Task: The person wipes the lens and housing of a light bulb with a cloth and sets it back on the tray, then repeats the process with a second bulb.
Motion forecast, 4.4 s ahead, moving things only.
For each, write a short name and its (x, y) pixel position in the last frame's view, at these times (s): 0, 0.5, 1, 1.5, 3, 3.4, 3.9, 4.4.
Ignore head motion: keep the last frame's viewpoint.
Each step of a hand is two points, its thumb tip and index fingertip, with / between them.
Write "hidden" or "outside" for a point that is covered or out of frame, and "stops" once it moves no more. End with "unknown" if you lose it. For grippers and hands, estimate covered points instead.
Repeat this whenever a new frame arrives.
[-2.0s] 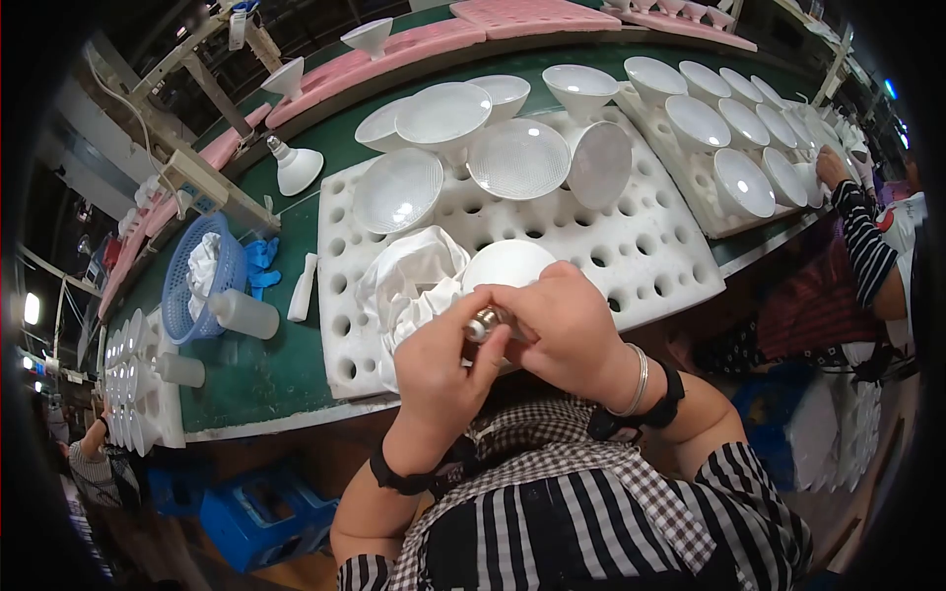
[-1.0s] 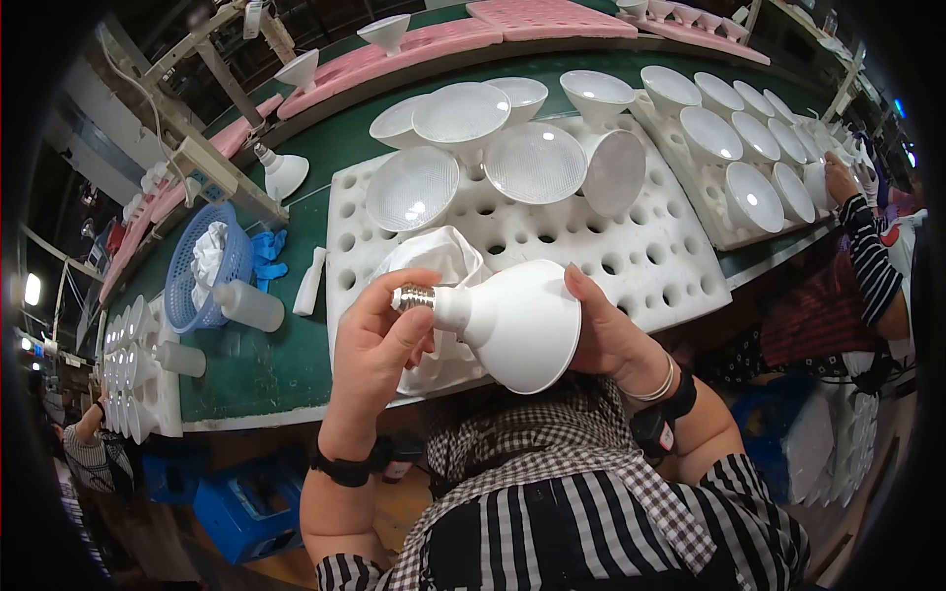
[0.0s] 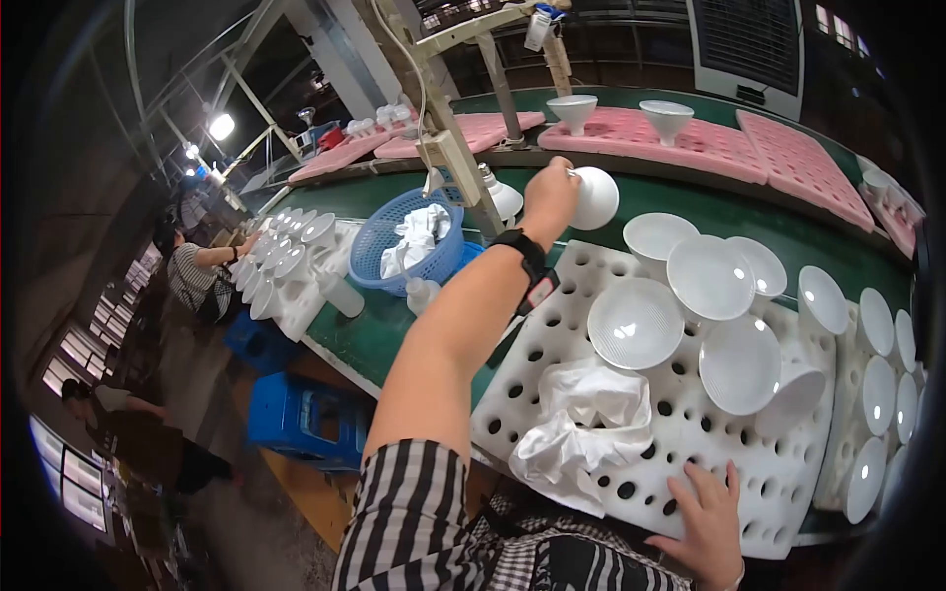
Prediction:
white light bulb: (636, 324) (636, 324) (636, 324) (637, 339) (629, 453) (644, 482) (647, 479) (636, 481)
large crumpled white cloth: (584, 431) (584, 431) (584, 431) (584, 431) (668, 546) (613, 391) (588, 384) (588, 384)
left hand: (576, 177)/(567, 171) (593, 179)/(587, 165) (657, 377)/(665, 304) (636, 388)/(643, 300) (623, 553)/(653, 547) (585, 389)/(600, 362) (591, 492)/(629, 459) (585, 497)/(624, 464)
right hand: (646, 546)/(676, 489) (661, 540)/(676, 489) (655, 538)/(669, 489) (655, 529)/(699, 467) (644, 497)/(652, 470) (638, 491)/(657, 470) (630, 513)/(664, 461) (628, 506)/(670, 450)

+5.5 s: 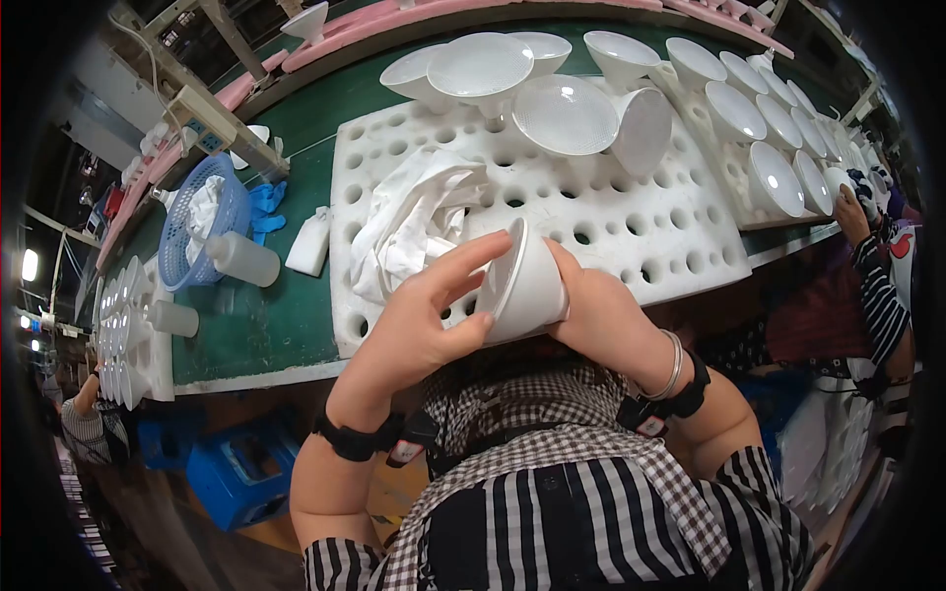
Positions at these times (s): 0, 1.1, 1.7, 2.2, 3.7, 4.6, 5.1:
white light bulb: (522, 284) (511, 290) stops
left hand: (489, 314)/(503, 242) (474, 320)/(472, 220) (471, 338)/(466, 234) (478, 340)/(472, 237) (490, 304)/(480, 209) (463, 341)/(469, 252) (487, 295)/(482, 223)
right hand: (542, 315)/(541, 233) (537, 339)/(526, 255) (534, 341)/(515, 272) (534, 342)/(521, 278) stops

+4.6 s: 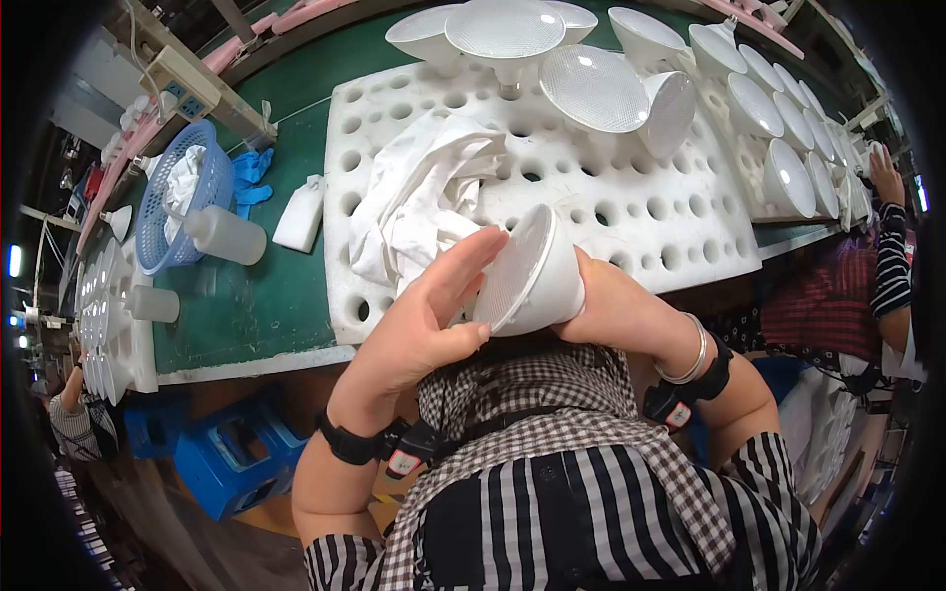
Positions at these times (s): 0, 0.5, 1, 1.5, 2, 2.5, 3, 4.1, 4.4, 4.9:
white light bulb: (532, 275) (533, 280) (534, 282) (527, 289) (529, 290) (530, 295) (528, 294) (528, 249) stops
left hand: (490, 333)/(491, 230) (525, 284)/(507, 198) (538, 299)/(518, 198) (518, 314)/(515, 206) (518, 332)/(513, 212) (529, 299)/(531, 187) (528, 297)/(529, 188) (492, 297)/(494, 203) (504, 260)/(502, 177) (481, 298)/(488, 198)
right hand: (554, 320)/(540, 260) (554, 324)/(540, 261) (550, 329)/(542, 267) (539, 323)/(540, 250) (543, 325)/(542, 260) (543, 327)/(546, 255) (542, 324)/(548, 254) (533, 300)/(537, 225) (527, 301)/(537, 213) (525, 301)/(537, 211)

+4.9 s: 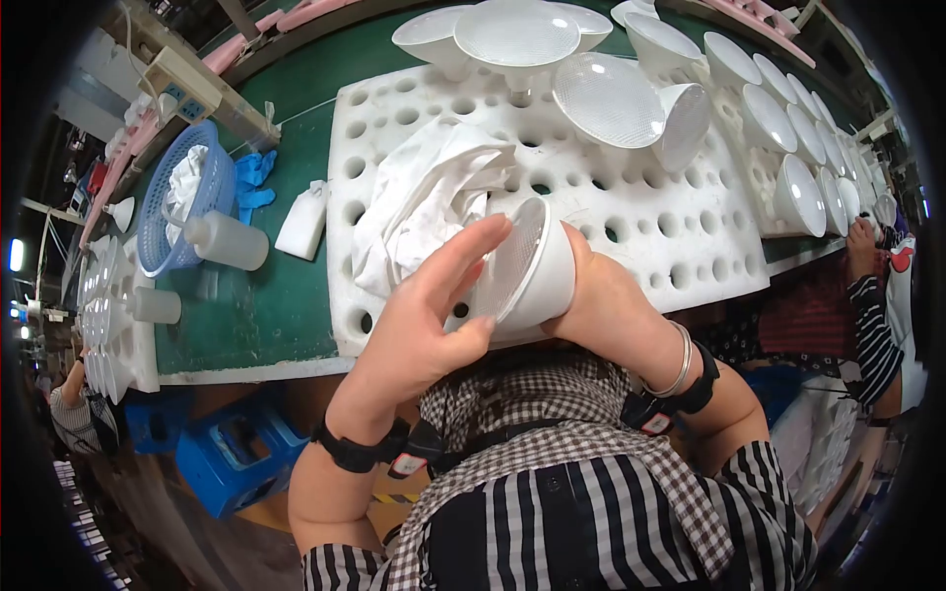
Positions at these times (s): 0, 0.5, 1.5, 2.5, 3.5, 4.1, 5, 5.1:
white light bulb: (529, 270) (526, 280) (535, 249) (544, 236) (571, 225) (543, 287) (592, 255) (585, 264)
large crumpled white cloth: (429, 199) (429, 199) (429, 199) (448, 252) (511, 240) (432, 244) (407, 240) (407, 240)
left hand: (487, 323)/(497, 217) (489, 339)/(497, 229) (461, 285)/(448, 186) (465, 308)/(473, 287) (510, 229)/(498, 174) (500, 201)/(496, 193) (524, 284)/(525, 201) (536, 288)/(539, 224)
right hand: (532, 319)/(546, 227) (523, 322)/(542, 224) (550, 306)/(544, 235) (564, 298)/(531, 243) (569, 292)/(551, 263) (549, 328)/(549, 262) (586, 329)/(579, 324) (583, 337)/(566, 330)

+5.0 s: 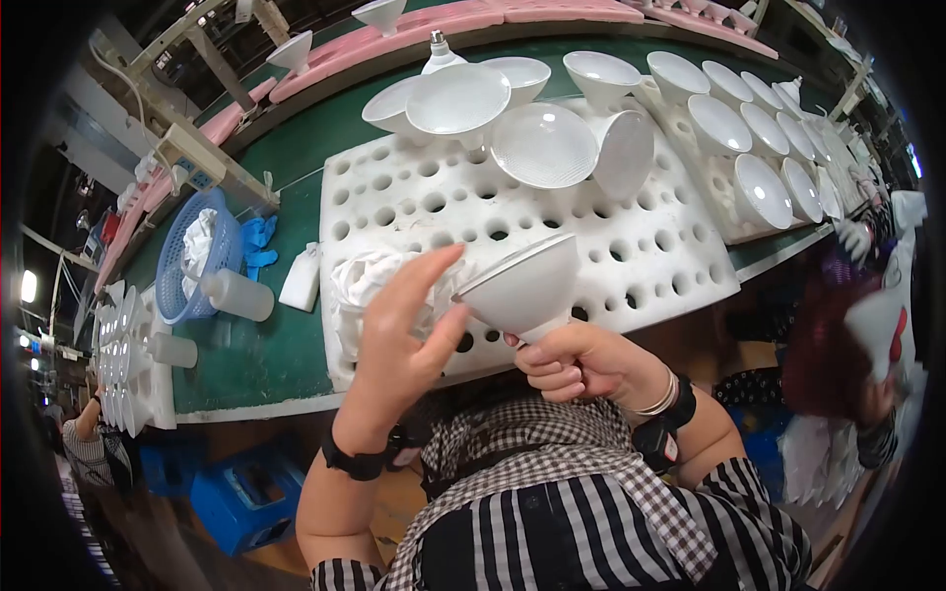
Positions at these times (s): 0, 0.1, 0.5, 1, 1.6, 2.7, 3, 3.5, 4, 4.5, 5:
white light bulb: (525, 288) (517, 296) (518, 302) (519, 303) (522, 295) (520, 292) (519, 297) (522, 290) (525, 284) (529, 318) (526, 319)
left hand: (464, 318)/(457, 251) (473, 320)/(473, 268) (462, 337)/(475, 294) (466, 330)/(484, 285) (476, 322)/(493, 271) (475, 316)/(489, 272) (494, 304)/(503, 255) (490, 307)/(500, 264) (522, 249)/(530, 219) (525, 355)/(499, 248) (521, 358)/(497, 255)
right hand: (524, 352)/(521, 349) (521, 359)/(512, 356) (528, 355)/(545, 245) (532, 349)/(540, 242) (540, 336)/(537, 237) (536, 346)/(523, 264) (538, 347)/(525, 266) (536, 339)/(520, 267) (550, 324)/(549, 252) (546, 340)/(535, 266) (544, 328)/(533, 258)

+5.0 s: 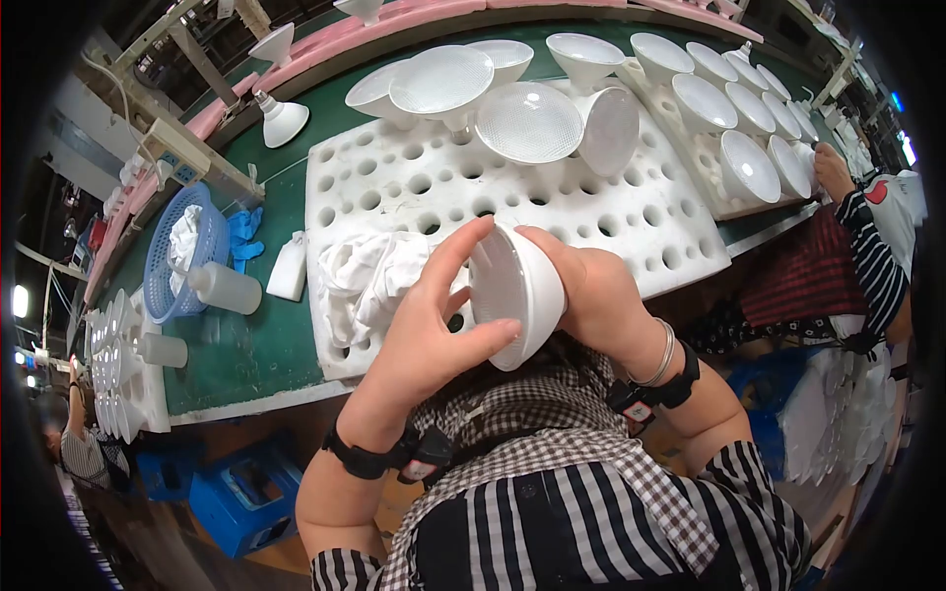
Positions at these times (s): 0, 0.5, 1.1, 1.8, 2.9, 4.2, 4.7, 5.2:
white light bulb: (517, 291) (523, 289) (526, 295) (520, 274) (488, 214) (517, 291) (543, 311) (488, 285)
large crumpled white cloth: (370, 278) (370, 278) (370, 278) (413, 281) (401, 277) stops
small folded white cloth: (288, 267) (288, 267) (288, 267) (288, 267) (294, 259) (510, 194) (560, 230) (541, 343)
left hand: (514, 328)/(485, 227) (503, 318)/(499, 246) (532, 287)/(500, 219) (409, 303)/(404, 256) (301, 279)/(295, 251) (487, 238)/(498, 196) (530, 268)/(560, 225) (512, 394)/(548, 368)
right hand: (535, 302)/(521, 230) (544, 328)/(523, 239) (523, 318)/(524, 241) (510, 311)/(503, 250) (498, 266)/(496, 253) (494, 315)/(487, 261) (496, 311)/(477, 268) (500, 325)/(473, 274)

